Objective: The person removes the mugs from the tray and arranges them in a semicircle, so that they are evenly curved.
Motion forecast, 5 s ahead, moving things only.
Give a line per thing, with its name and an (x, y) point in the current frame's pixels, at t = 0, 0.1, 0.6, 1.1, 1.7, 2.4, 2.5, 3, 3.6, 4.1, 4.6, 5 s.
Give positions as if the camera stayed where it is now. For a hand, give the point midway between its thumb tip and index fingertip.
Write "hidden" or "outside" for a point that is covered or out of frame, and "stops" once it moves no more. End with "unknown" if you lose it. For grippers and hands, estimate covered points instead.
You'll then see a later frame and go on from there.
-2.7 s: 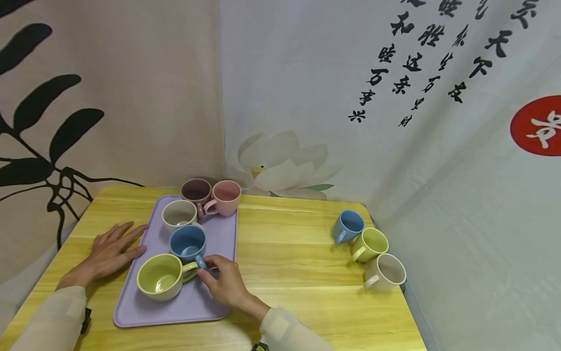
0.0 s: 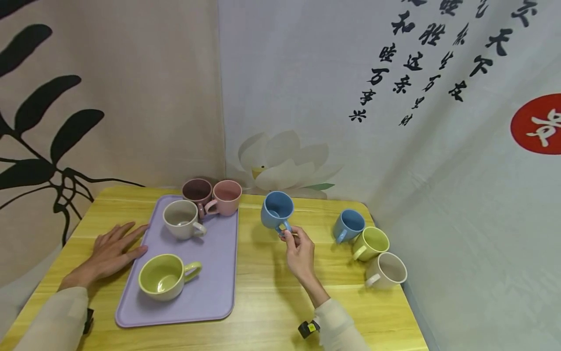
blue mug: (277, 211) (282, 210) (300, 208) (313, 207) (320, 206) (323, 208) stops
left hand: (142, 235) (142, 235) (142, 235) (142, 235) (143, 229) (143, 229) (143, 229) (145, 222) (145, 222) unknown
right hand: (279, 230) (283, 229) (299, 226) (310, 223) (316, 220) (319, 222) (319, 222) (319, 222) (320, 224) (321, 226) (320, 228) (297, 230)

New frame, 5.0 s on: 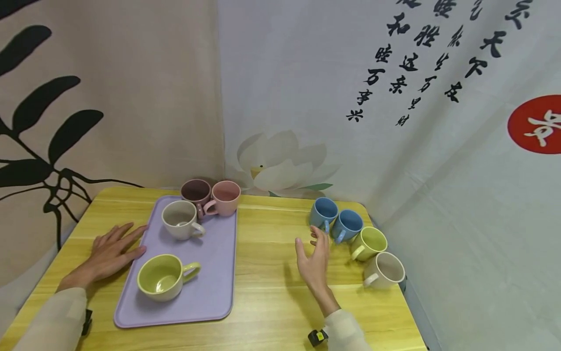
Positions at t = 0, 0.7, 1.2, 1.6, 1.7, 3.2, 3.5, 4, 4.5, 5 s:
yellow-green mug: (161, 279) (161, 279) (161, 279) (161, 279) (161, 279) (166, 279) (173, 276) (202, 256) (230, 239) (256, 224)
right hand: (298, 232) (230, 255) (200, 268) (188, 274) (187, 275) (190, 285) (195, 284) (218, 271) (241, 256) (261, 243)

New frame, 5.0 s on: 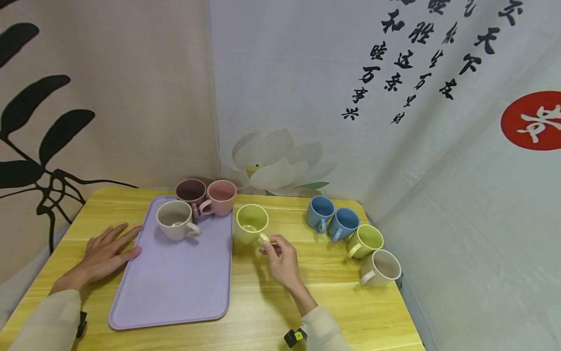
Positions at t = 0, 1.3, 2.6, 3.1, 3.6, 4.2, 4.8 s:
yellow-green mug: (252, 223) (294, 210) stops
right hand: (257, 243) (290, 225) (292, 225) (292, 225) (293, 224) (293, 225) (278, 225)

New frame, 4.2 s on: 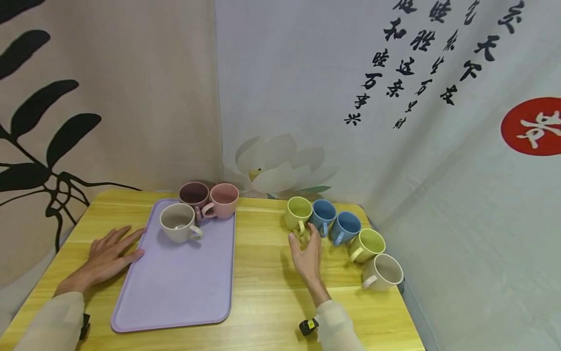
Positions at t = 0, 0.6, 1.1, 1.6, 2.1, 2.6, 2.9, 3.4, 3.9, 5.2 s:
right hand: (295, 228) (281, 228) (253, 223) (229, 221) (217, 223) (208, 220) (200, 217) (195, 216) (200, 218) (226, 219)

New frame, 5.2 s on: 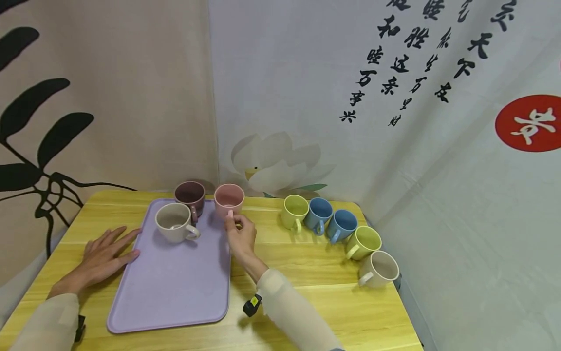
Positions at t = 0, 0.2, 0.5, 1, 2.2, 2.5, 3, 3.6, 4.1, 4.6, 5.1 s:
pink mug: (229, 201) (234, 201) (246, 201) (262, 205) (273, 216) (274, 219) (276, 221) stops
right hand: (222, 218) (227, 220) (238, 220) (254, 223) (267, 233) (269, 236) (270, 238) (274, 238) (281, 235) (282, 235) (287, 234)

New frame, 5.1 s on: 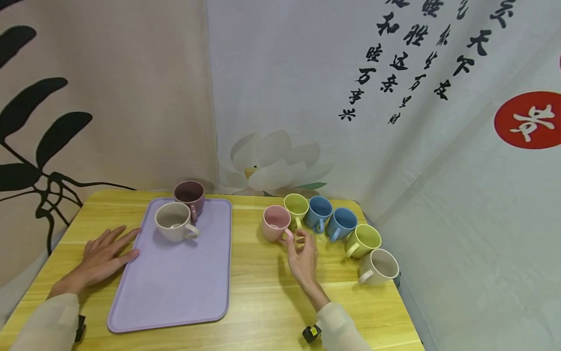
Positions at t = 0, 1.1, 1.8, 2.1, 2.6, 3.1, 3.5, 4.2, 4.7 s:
dark mauve mug: (189, 197) (189, 197) (189, 197) (189, 197) (189, 197) (189, 197) (189, 196) (196, 199) (203, 203)
right hand: (287, 233) (229, 222) (203, 219) (199, 218) (195, 216) (187, 217) (186, 216) (199, 214) (208, 219)

